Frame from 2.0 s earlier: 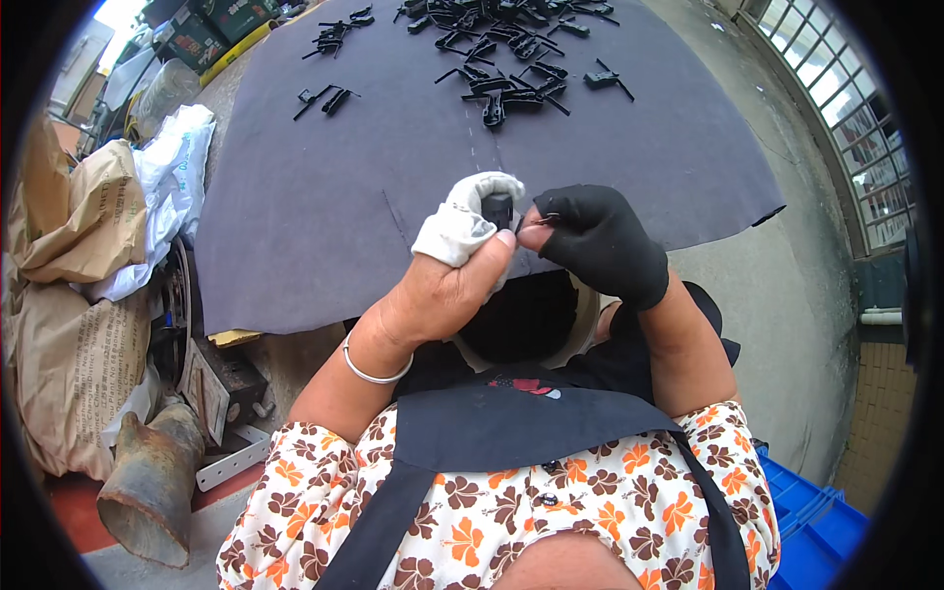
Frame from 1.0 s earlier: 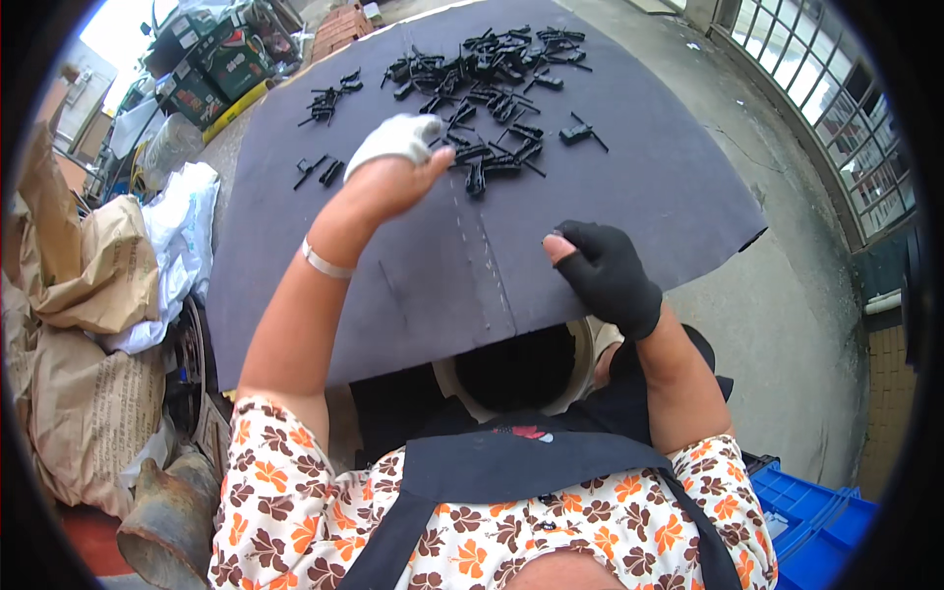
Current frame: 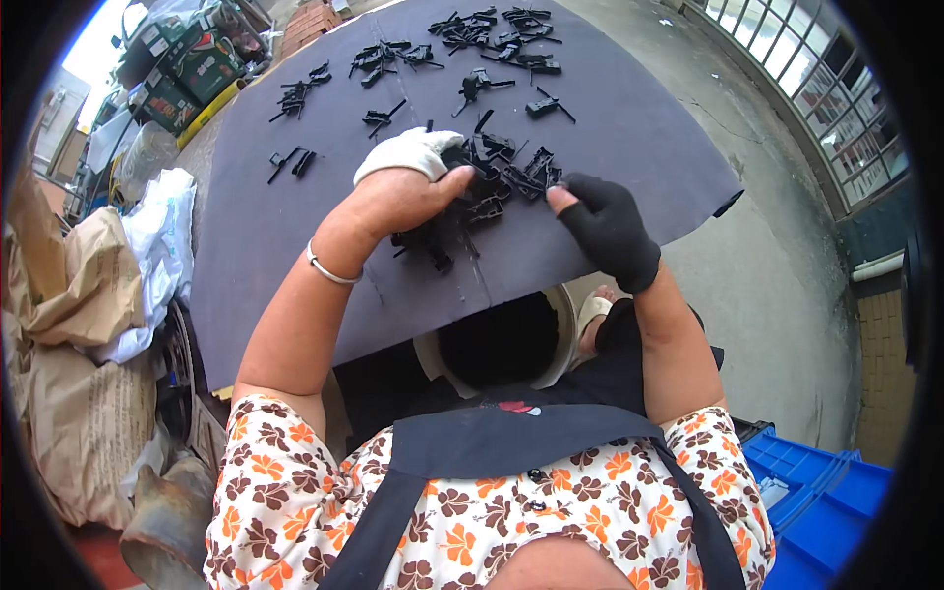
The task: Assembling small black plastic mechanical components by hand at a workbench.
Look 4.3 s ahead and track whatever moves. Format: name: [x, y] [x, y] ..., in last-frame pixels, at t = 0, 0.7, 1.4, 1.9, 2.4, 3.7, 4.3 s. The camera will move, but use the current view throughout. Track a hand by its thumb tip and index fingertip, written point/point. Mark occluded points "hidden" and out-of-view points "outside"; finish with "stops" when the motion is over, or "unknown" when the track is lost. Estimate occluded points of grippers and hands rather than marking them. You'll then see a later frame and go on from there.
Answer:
pile of black plastic parts: [479, 184] [457, 183] stops
black plastic part: hidden hidden [487, 274] [483, 276] [440, 263] [474, 279] [466, 275]
small thin metal tool: hidden hidden [518, 252] [513, 263] [508, 272] hidden hidden
left hand: [467, 169]/[456, 145] [422, 138]/[436, 115] [496, 290]/[499, 261] [482, 284]/[483, 256] [446, 268]/[447, 233] [484, 297]/[488, 269] [472, 293]/[477, 267]
right hand: [550, 197]/[553, 204] [577, 191]/[584, 187] [497, 262]/[498, 268] [491, 272]/[482, 274] [504, 280]/[502, 264] [486, 285]/[476, 287] [479, 284]/[475, 283]

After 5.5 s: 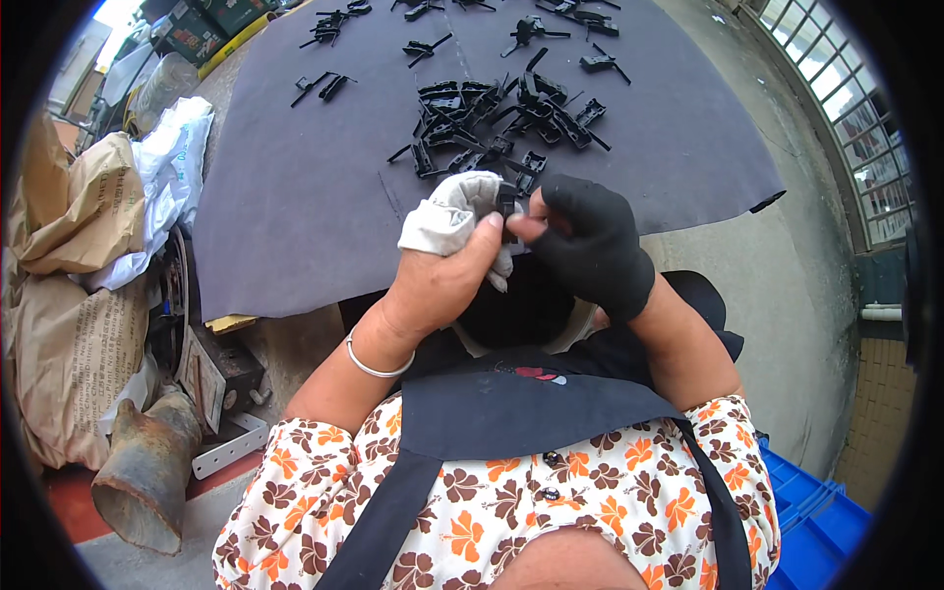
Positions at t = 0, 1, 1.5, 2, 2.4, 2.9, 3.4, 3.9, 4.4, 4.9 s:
black plastic part: [506, 201] [488, 204] [500, 216] [502, 217] [510, 235] [510, 229] [509, 237] hidden hidden hidden
black plastic part: hidden hidden hidden hidden hidden hidden hidden [529, 177] [499, 200] [514, 209]
small thin metal tool: hidden [530, 210] [539, 213] [540, 204] [541, 197] [543, 187] [540, 193] [555, 171] [540, 221] [534, 210]
left hand: [500, 222]/[500, 191] [502, 220]/[488, 185] [506, 234]/[519, 198] [511, 240]/[519, 214] [520, 249]/[518, 218] [511, 238]/[513, 206] [509, 253]/[513, 216] [466, 219]/[482, 213] [495, 206]/[496, 179] [520, 233]/[520, 205]
right hand: [520, 230]/[522, 206] [524, 216]/[517, 208] [528, 229]/[521, 209] [515, 223]/[507, 223] [529, 218]/[523, 210] [539, 219]/[523, 206] [538, 221]/[523, 209] [550, 177]/[551, 166] [512, 244]/[530, 220] [526, 218]/[521, 221]

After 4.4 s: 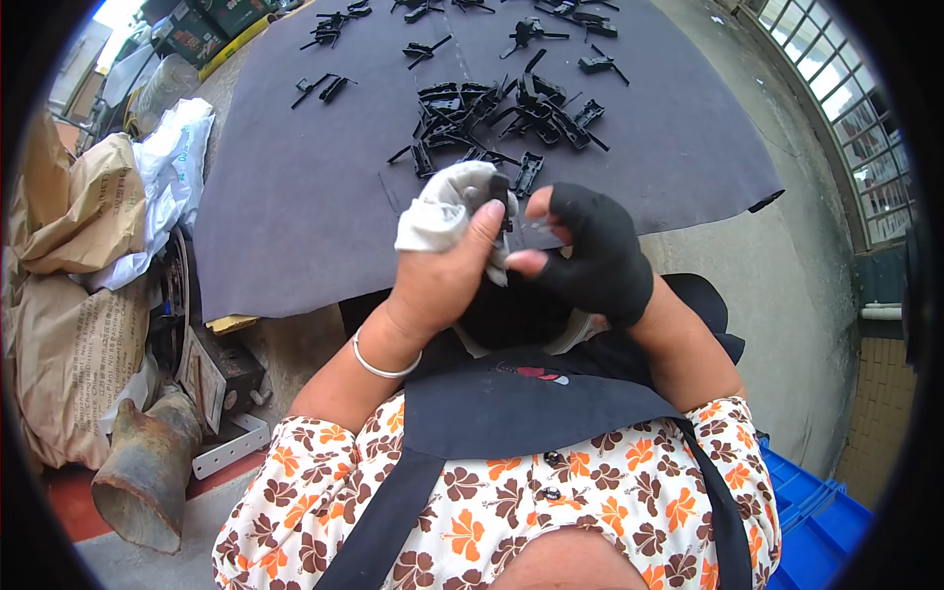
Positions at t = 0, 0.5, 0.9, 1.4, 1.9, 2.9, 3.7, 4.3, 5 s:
black plastic part: [500, 201] [516, 209] [511, 210] [506, 216] [515, 242] hidden hidden hidden hidden
black plastic part: [528, 173] [528, 173] [528, 173] [528, 173] [528, 173] [528, 211] [491, 198] [503, 216] [500, 217]
small thin metal tool: [541, 221] [535, 211] [530, 203] [535, 220] [541, 213] [554, 200] [542, 228] [532, 215] [526, 220]
left hand: [497, 206]/[497, 179] [522, 234]/[521, 205] [515, 229]/[506, 194] [514, 234]/[526, 201] [525, 264]/[527, 234] [527, 230]/[531, 200] [501, 211]/[496, 181] [513, 232]/[523, 206] [506, 234]/[518, 202]
right hand: [513, 244]/[531, 220] [527, 219]/[523, 221] [526, 217]/[514, 216] [532, 236]/[529, 222] [533, 239]/[528, 242] [542, 212]/[547, 217] [541, 235]/[540, 223] [531, 228]/[533, 237] [528, 232]/[524, 236]

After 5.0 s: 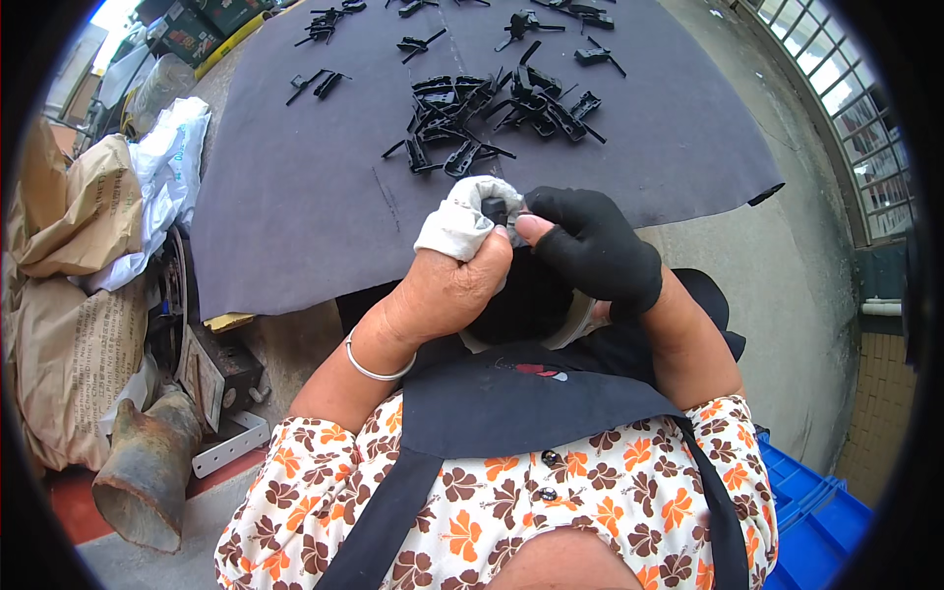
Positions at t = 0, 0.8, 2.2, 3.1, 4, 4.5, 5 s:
black plastic part: hidden hidden [499, 185] [508, 203] [486, 207] [449, 249] hidden
black plastic part: hidden hidden hidden [453, 178] [453, 178] [453, 178] [481, 178]
left hand: [500, 228]/[512, 195] [505, 236]/[512, 209] [502, 204]/[489, 176] [505, 219]/[511, 184] [496, 226]/[506, 196] [463, 267]/[467, 240] [448, 246]/[458, 223]
right hand: [523, 226]/[520, 230] [517, 223]/[515, 229] [497, 257]/[505, 224] [515, 207]/[506, 216] [518, 228]/[520, 228] [464, 255]/[460, 259] [493, 196]/[511, 178]

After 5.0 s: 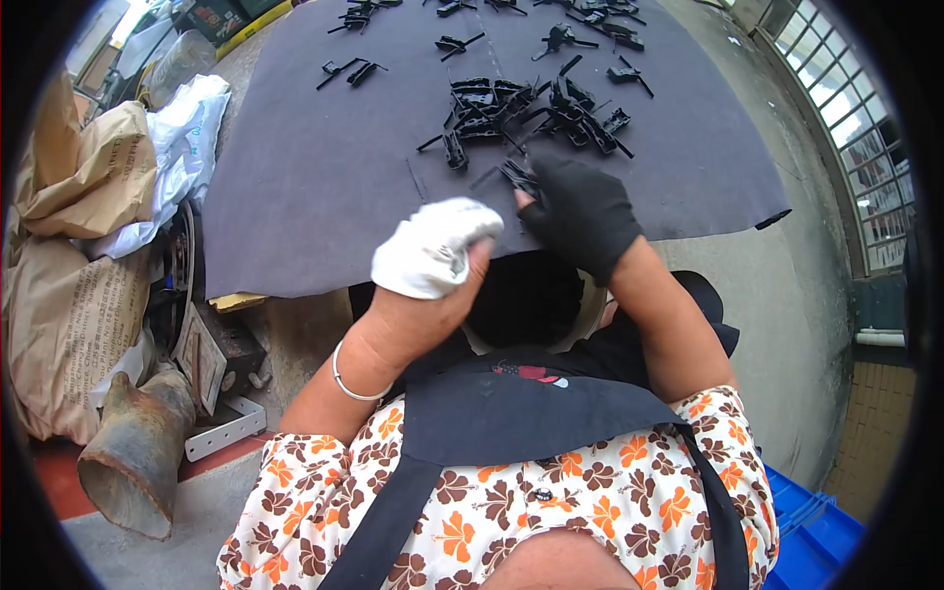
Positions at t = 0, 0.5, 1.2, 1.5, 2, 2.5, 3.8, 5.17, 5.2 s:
black plastic part: [519, 178] [519, 207] [526, 208] [532, 210] [513, 193] [534, 207] hidden hidden hidden
black plastic part: hidden hidden hidden hidden hidden hidden [562, 221] [536, 204] [536, 205]
left hand: [482, 240]/[495, 219] [519, 225]/[522, 206] [521, 227]/[523, 198] [529, 227]/[528, 193] [517, 212]/[519, 176] [529, 228]/[539, 202] [550, 243]/[572, 179] [539, 228]/[541, 201] [539, 228]/[541, 200]
right hand: [523, 198]/[541, 183] [537, 243]/[539, 212] [532, 216]/[527, 220] [536, 213]/[524, 219] [554, 214]/[555, 205] [542, 217]/[540, 226] [565, 230]/[562, 200] [552, 221]/[553, 215] [553, 219]/[552, 215]

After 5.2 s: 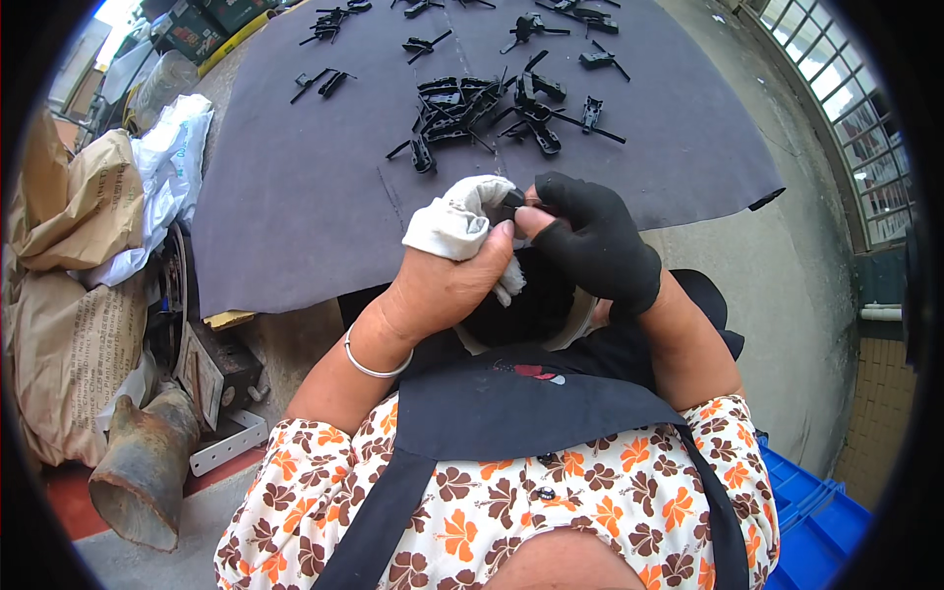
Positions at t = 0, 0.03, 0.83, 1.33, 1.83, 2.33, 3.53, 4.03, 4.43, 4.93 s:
black plastic part: [507, 204] [508, 204] [495, 198] [478, 192] [505, 212] [512, 219] hidden hidden hidden hidden
black plastic part: [592, 112] [592, 112] [592, 112] [592, 112] [592, 112] [592, 112] [516, 194] [518, 201] [509, 193] [515, 206]
small thin metal tool: [533, 202] [533, 202] [537, 206] [542, 225] [528, 209] hidden hidden hidden [547, 197] [547, 207]
left hand: [511, 228]/[513, 199] [511, 228]/[514, 199] [515, 216]/[500, 187] [484, 200]/[494, 175] [515, 234]/[522, 209] [517, 238]/[528, 210] [525, 219]/[519, 189] [520, 222]/[519, 195] [526, 217]/[513, 181] [522, 226]/[531, 196]
right hand: [525, 220]/[527, 213] [526, 218]/[526, 213] [532, 217]/[528, 206] [536, 236]/[531, 214] [528, 221]/[527, 227] [521, 226]/[518, 235] [539, 234]/[540, 225] [535, 208]/[529, 209] [541, 210]/[530, 198] [535, 227]/[534, 210]

